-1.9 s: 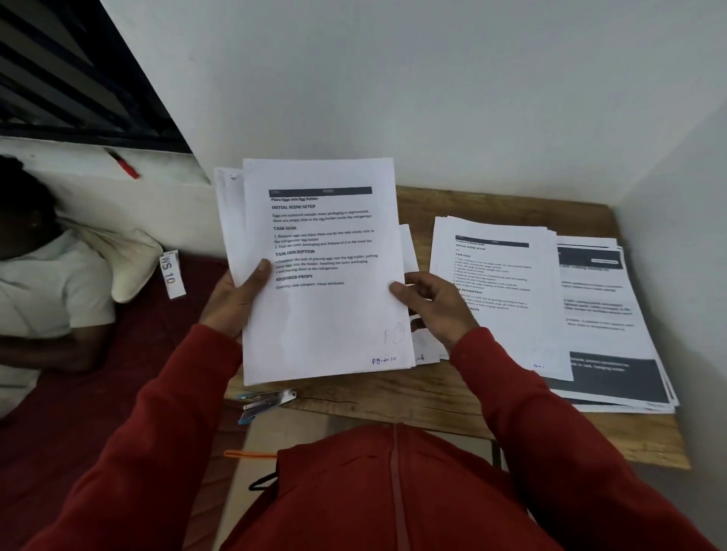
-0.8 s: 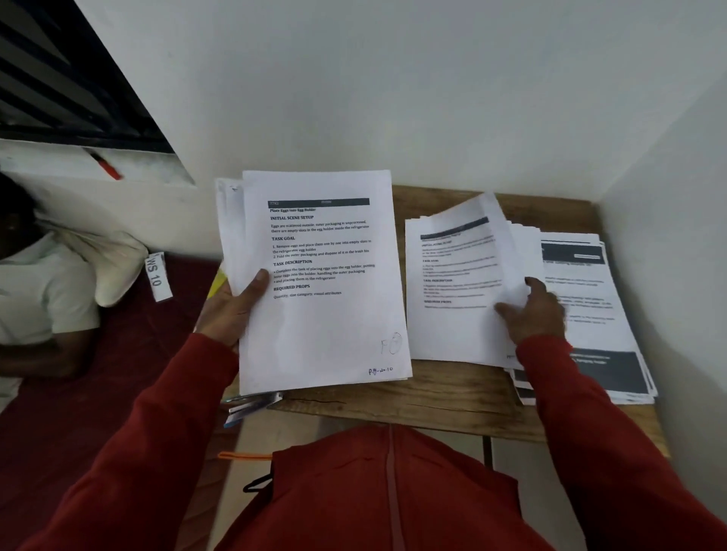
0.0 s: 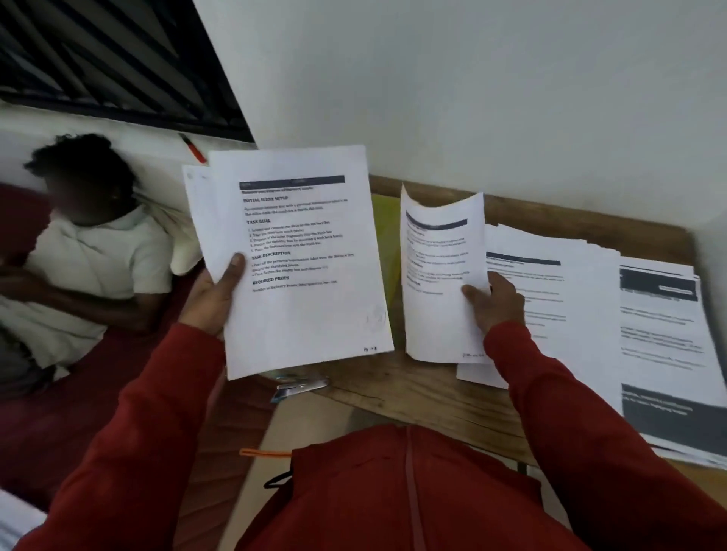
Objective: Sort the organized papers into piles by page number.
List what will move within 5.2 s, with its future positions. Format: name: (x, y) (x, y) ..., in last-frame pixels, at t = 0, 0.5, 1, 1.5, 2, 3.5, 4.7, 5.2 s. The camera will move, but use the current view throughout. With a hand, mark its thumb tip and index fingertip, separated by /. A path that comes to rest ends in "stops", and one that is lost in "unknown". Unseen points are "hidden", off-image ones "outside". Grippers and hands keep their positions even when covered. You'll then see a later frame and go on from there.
stack of printed pages with circled 1 on top: (201, 216) (193, 225) (290, 214) (297, 216) (347, 218) (331, 279) (323, 265) (306, 264)
printed sheet about placing eggs: (444, 276) (423, 292) (423, 292) hidden hidden hidden hidden hidden
printed sheet about delivery labels: (299, 259) (290, 262) (375, 261) (378, 269) (424, 284) (421, 305) hidden hidden
printed sheet with dark header: (540, 312) (540, 312) (540, 312) (504, 283) (546, 317) (550, 324) (453, 310) (453, 310)
printed sheet with dark header: hidden hidden hidden hidden hidden hidden (557, 310) (561, 211)
left hand: (236, 257)/(247, 253) (235, 263)/(246, 256) (318, 252)/(327, 247) (324, 256)/(331, 250) (364, 260)/(367, 261) (310, 254)/(310, 248) (290, 255)/(294, 244) (272, 255)/(272, 242)
right hand: (464, 286)/(472, 281) (501, 285)/(529, 268) (473, 304)/(502, 296) (553, 316)/(558, 313) (471, 296)/(483, 285) (615, 325)/(622, 322) (588, 315)/(614, 307) (588, 240)/(599, 239)

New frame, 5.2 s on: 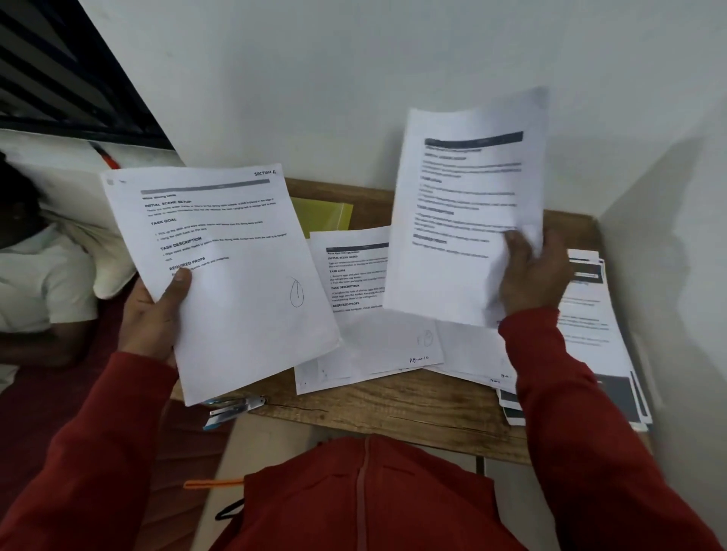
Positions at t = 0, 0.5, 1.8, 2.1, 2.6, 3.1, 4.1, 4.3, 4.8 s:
stack of printed pages with circled 1 on top: (227, 278) (215, 285) (214, 285) (227, 286) (255, 279) (250, 277) (260, 281) stops
printed sheet with dark header: (466, 210) (426, 312) (426, 312) (426, 312) (426, 312) (426, 312) hidden hidden hidden
printed sheet with dark header: (471, 350) (471, 350) (368, 293) (371, 307) (371, 307) (371, 307) hidden hidden hidden
printed sheet with dark header: hidden hidden (470, 304) (470, 304) (481, 311) (511, 210) (393, 306) stops
printed sheet with dark header: hidden hidden hidden hidden hidden (480, 341) (473, 302) (479, 302) (498, 251)
left hand: (185, 273)/(186, 258) (175, 281)/(174, 267) (175, 284)/(177, 262) (188, 285)/(187, 265) (219, 277)/(219, 259) (212, 276)/(211, 260) (223, 280)/(224, 260) (229, 277)/(233, 261) (231, 279)/(233, 262)
right hand: (498, 235)/(510, 233) (443, 278)/(471, 263) (411, 282)/(416, 274) (483, 278)/(490, 266) (510, 313)/(540, 296) (570, 237)/(568, 234) (497, 311)/(533, 296) (517, 305)/(540, 295) (546, 252)/(545, 235)

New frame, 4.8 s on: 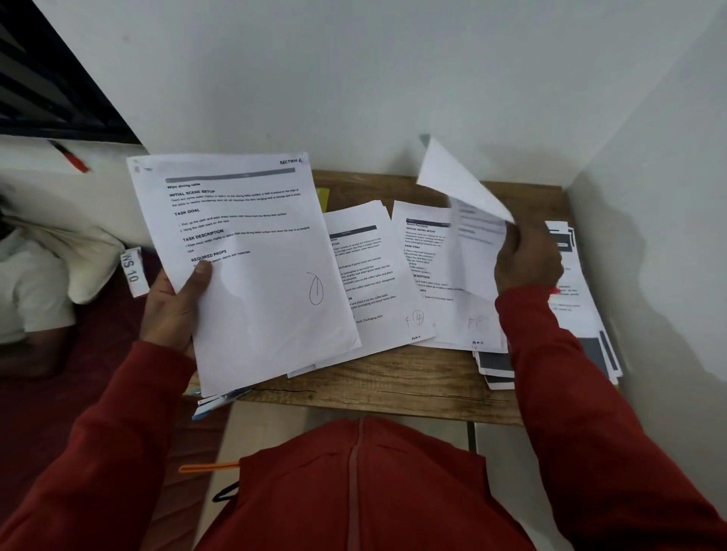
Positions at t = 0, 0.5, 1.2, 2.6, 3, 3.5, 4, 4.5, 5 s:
stack of printed pages with circled 1 on top: (244, 267) (213, 278) (248, 269) (224, 272) (233, 267) (206, 263) (192, 279) (263, 268) (282, 289)
printed sheet with dark header: (471, 222) (359, 278) (377, 288) hidden hidden hidden hidden hidden hidden
printed sheet with dark header: (443, 290) (443, 290) (445, 272) (367, 292) (367, 292) (367, 292) hidden hidden hidden
printed sheet with dark header: hidden hidden hidden (439, 260) (455, 248) (375, 232) (373, 282) stops
left hand: (208, 265)/(209, 248) (170, 278)/(167, 261) (209, 266)/(208, 250) (184, 271)/(182, 255) (193, 265)/(191, 246) (160, 269)/(159, 250) (150, 282)/(146, 262) (213, 266)/(214, 249) (250, 294)/(248, 289)
right hand: (517, 220)/(515, 204) (391, 264)/(400, 254) (485, 275)/(505, 266) (459, 274)/(495, 257) (502, 262)/(512, 257) (430, 245)/(435, 239) (424, 267)/(438, 244) (421, 247)/(414, 244) (366, 256)/(373, 247)

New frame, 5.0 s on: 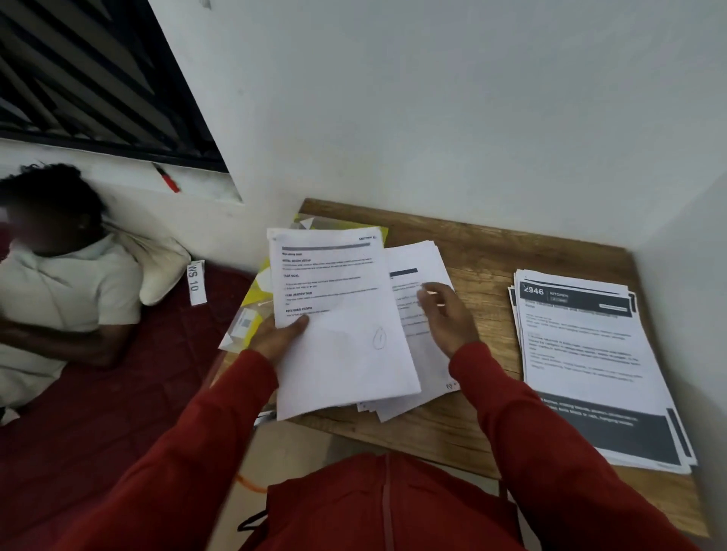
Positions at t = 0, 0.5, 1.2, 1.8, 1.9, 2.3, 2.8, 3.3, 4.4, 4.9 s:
stack of printed pages with circled 1 on top: (338, 318) (374, 314) (387, 321) (379, 310) (383, 307) (376, 302) (387, 306) (412, 303) (487, 317) (439, 323)
printed sheet with dark header: (423, 324) (447, 303) (465, 316) (510, 334) (499, 321) stops
printed page with circled number: hidden hidden hidden hidden hidden hidden hidden (338, 273) (341, 300) (324, 293)
left hand: (309, 319)/(307, 314) (347, 315)/(346, 312) (361, 316)/(366, 312) (351, 302)/(352, 295) (356, 301)/(355, 295) (320, 277)/(335, 279) (326, 285)/(334, 282) (333, 279)/(335, 274) (307, 288)/(300, 281) (383, 310)/(376, 327)
right hand: (423, 297)/(430, 289) (437, 326)/(465, 317) (438, 335)/(463, 318) (532, 339)/(562, 318) (502, 315)/(525, 304) (422, 303)/(428, 307) (424, 309)/(427, 296) (447, 310)/(451, 301) (495, 329)/(502, 319) (462, 331)/(468, 319)

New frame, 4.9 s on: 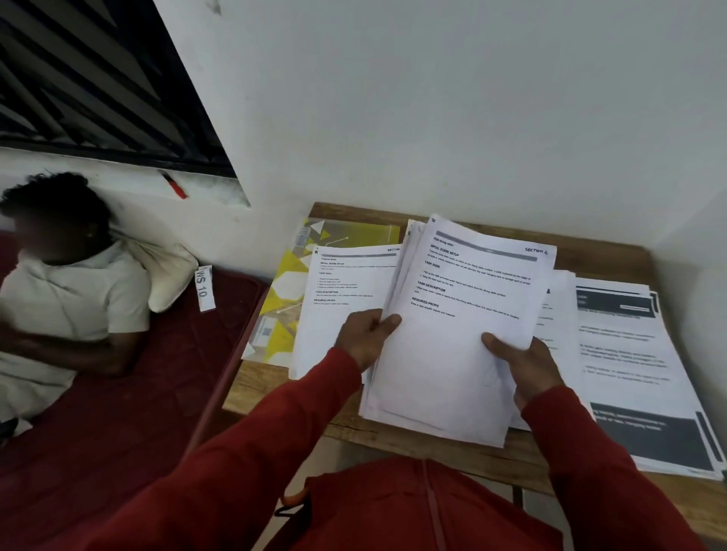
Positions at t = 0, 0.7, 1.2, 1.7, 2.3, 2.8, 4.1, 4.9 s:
stack of printed pages with circled 1 on top: (460, 329) (547, 327) (511, 334) (460, 329) (542, 333) (468, 330) (470, 326) (572, 329)
printed page with circled number: hidden (367, 320) (365, 300) (365, 300) hidden hidden hidden hidden
printed page with circled number: hidden hidden hidden (386, 301) (362, 322) (341, 295) hidden hidden
printed page with circled number: hidden hidden hidden hidden hidden (404, 290) (337, 283) (337, 283)
printed page with circled number: hidden hidden hidden hidden hidden hidden (405, 299) (366, 333)
left hand: (402, 317)/(394, 335) (323, 306)/(313, 305) (364, 301)/(370, 303) (383, 299)/(379, 313) (338, 295)/(322, 278) (395, 301)/(396, 311) (390, 305)/(391, 314) (327, 313)/(313, 296)
right hand: (483, 337)/(489, 325) (555, 345)/(560, 334) (523, 339)/(529, 334) (490, 338)/(497, 327) (553, 347)/(560, 337) (493, 340)/(504, 323) (499, 341)/(509, 325) (556, 354)/(566, 344)

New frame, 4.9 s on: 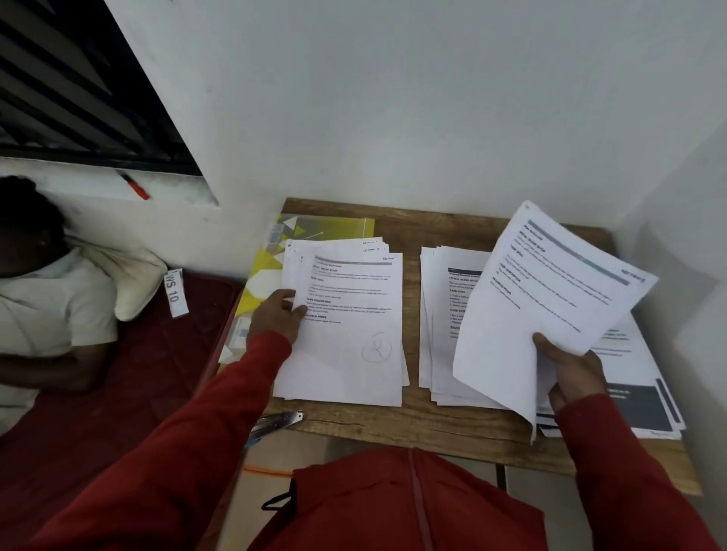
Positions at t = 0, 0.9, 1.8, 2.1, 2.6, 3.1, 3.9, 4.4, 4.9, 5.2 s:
stack of printed pages with circled 1 on top: (543, 309) (352, 300) (346, 331) (351, 300) (362, 246) (372, 290) (376, 261) (372, 282) (382, 326) (398, 320)
printed page with circled number: (346, 327) (339, 393) hidden hidden hidden hidden hidden hidden hidden hidden
yellow patterned plastic folder: (265, 282) (265, 282) (265, 282) (265, 282) (265, 282) (265, 282) (265, 282) (265, 282) (265, 282) (307, 285)
left hand: (306, 310)/(290, 294) (317, 291)/(308, 296) (317, 311)/(304, 304) (317, 287)/(310, 273) (324, 271)/(306, 254) (338, 292)/(308, 270) (341, 253)/(332, 254) (332, 286)/(331, 282) (313, 309)/(308, 305) (302, 327)/(285, 308)
right hand: (529, 334)/(538, 325) (436, 327)/(436, 313) (379, 318)/(391, 305) (384, 294)/(402, 273) (403, 265)/(413, 243) (409, 280)/(433, 253) (427, 269)/(424, 262) (415, 297)/(412, 293) (421, 327)/(420, 317) (437, 324)/(437, 314)

